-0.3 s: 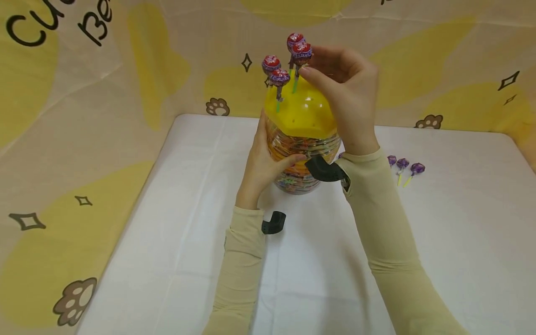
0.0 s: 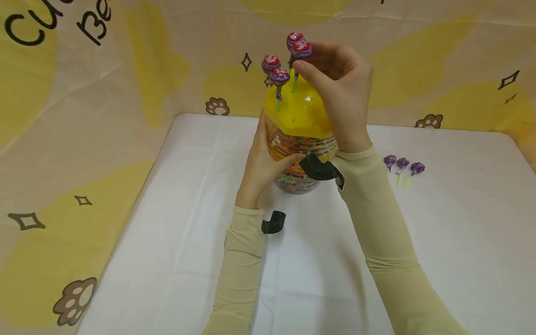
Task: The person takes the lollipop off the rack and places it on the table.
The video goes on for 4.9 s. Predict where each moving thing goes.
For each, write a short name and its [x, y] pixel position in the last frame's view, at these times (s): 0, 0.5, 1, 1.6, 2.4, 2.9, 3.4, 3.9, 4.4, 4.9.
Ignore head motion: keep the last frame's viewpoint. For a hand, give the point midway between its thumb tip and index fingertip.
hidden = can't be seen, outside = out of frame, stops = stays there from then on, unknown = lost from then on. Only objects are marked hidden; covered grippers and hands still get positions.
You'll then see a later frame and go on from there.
purple lollipop with green stick: [301, 54] [303, 51] [314, 46] [362, 68] [398, 120] [406, 148] [397, 166] [389, 175] [386, 178] [385, 179]
right hand: [298, 53] [299, 51] [313, 47] [360, 66] [398, 119] [404, 148] [393, 166] [388, 175] stops

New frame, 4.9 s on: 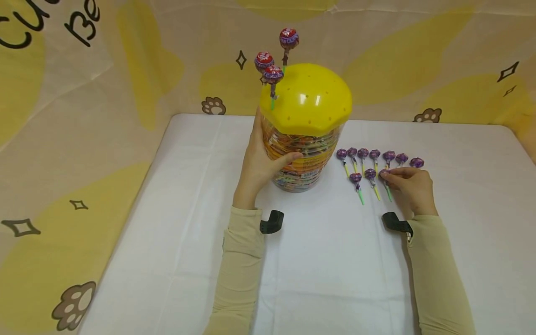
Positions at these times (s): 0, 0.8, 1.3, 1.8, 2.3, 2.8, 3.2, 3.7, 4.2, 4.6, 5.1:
purple lollipop with green stick: [288, 41] [288, 41] [288, 41] [288, 41] [288, 41] [289, 40] [289, 39] [306, 24] [339, 40] [391, 75] [419, 116]
right hand: [384, 174] [384, 167] [380, 147] [355, 90] [310, 51] [286, 40] [284, 38] [303, 22] [338, 37] [391, 70] [421, 112]

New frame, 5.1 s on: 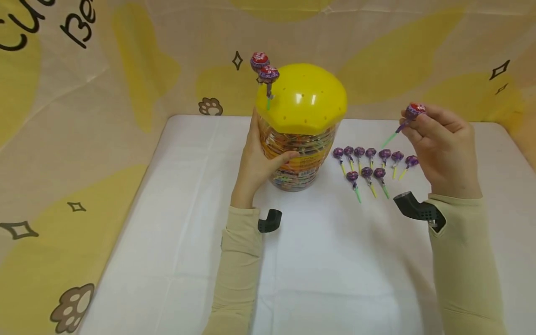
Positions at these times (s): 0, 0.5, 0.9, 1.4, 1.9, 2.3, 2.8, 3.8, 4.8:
purple lollipop with green stick: [412, 114] [420, 141] [416, 152] [399, 170] [396, 171] [393, 174] [389, 175] stops
right hand: [414, 110] [424, 139] [417, 149] [397, 168] [393, 170] [390, 172] [389, 172] [394, 156] [371, 136]

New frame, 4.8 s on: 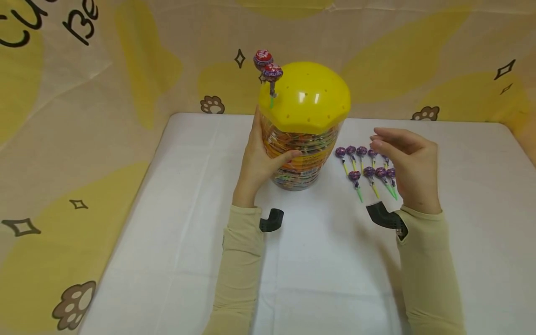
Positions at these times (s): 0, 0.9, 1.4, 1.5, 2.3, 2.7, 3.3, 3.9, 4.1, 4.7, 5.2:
purple lollipop with green stick: [272, 75] [272, 75] [272, 75] [272, 75] [271, 74] [284, 61] [303, 71] [370, 94] [391, 107] [420, 146] [418, 163]
right hand: [374, 135] [325, 101] [285, 80] [282, 78] [268, 72] [283, 59] [301, 67] [370, 87] [393, 101] [422, 141] [421, 160]

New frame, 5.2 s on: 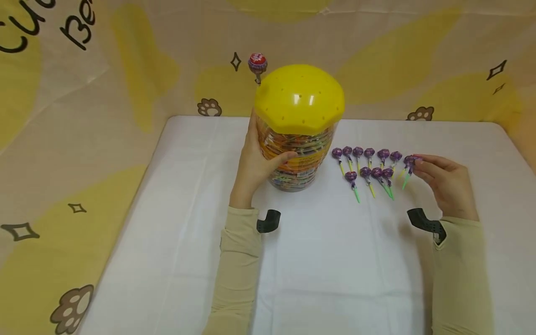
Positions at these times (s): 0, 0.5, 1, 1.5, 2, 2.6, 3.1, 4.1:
purple lollipop with green stick: [412, 163] [404, 175] [398, 178] stops
right hand: [415, 159] [402, 172] [398, 173] [398, 174] [404, 170] [398, 153] [380, 121] [309, 70]

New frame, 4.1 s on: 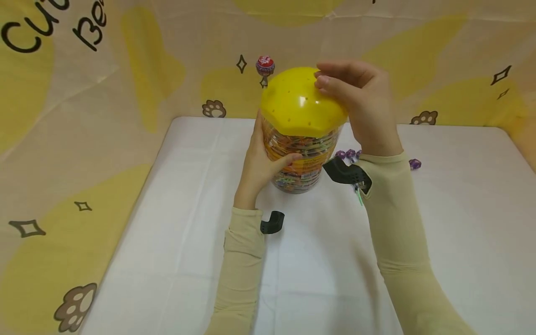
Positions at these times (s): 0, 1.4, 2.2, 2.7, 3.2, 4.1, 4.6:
purple lollipop with yellow stick: [265, 68] [266, 61] [299, 57] [344, 87] [406, 124] [427, 175] [414, 183]
right hand: [316, 73] [263, 57] [300, 51] [347, 79] [412, 119] [432, 170] [416, 178]

